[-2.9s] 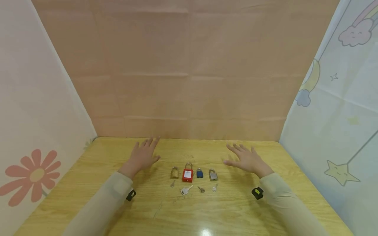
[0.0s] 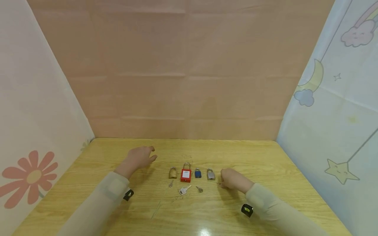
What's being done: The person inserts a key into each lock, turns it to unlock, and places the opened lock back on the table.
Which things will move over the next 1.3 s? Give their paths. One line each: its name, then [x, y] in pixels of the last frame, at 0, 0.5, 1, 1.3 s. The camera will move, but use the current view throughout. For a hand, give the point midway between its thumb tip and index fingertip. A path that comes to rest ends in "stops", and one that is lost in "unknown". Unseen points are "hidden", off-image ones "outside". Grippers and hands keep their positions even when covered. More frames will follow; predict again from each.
small silver key: [220, 184] [220, 183] [224, 171] [222, 163]
right hand: [226, 188] [228, 189] [227, 175] [225, 166]

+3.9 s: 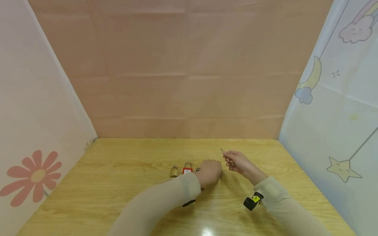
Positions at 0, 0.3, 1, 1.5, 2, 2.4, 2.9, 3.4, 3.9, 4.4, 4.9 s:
silver padlock: hidden hidden [210, 160] [200, 154] stops
small silver key: [223, 152] [223, 152] [224, 152] [223, 153] [219, 155] [205, 160] [202, 159] stops
left hand: [222, 177] [225, 178] [214, 164] [203, 154] stops
right hand: [227, 156] [228, 156] [228, 156] [227, 157] [223, 160] [210, 167] [204, 164] stops

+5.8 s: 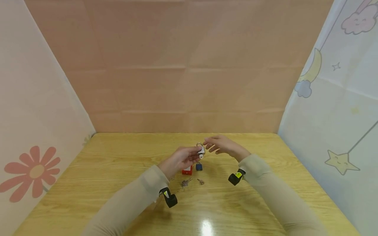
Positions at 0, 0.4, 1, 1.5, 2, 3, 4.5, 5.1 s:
silver padlock: [201, 149] [201, 150] [202, 152] [202, 151] [202, 152] [203, 151] [202, 154] [214, 159]
left hand: [204, 149] [205, 150] [206, 152] [206, 152] [206, 153] [206, 153] [206, 154] [218, 163]
right hand: [207, 143] [202, 146] [203, 148] [202, 144] [202, 144] [207, 142] [233, 149] [233, 149]

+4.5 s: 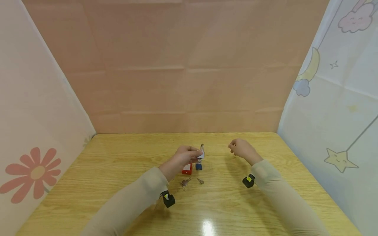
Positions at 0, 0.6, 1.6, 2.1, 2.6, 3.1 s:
silver padlock: [201, 153] [213, 159] [214, 166] stops
small silver key: [200, 161] hidden [210, 170] [209, 169] [211, 171] [212, 172]
left hand: [205, 153] [217, 162] [218, 169] [214, 167] [213, 166] [197, 136]

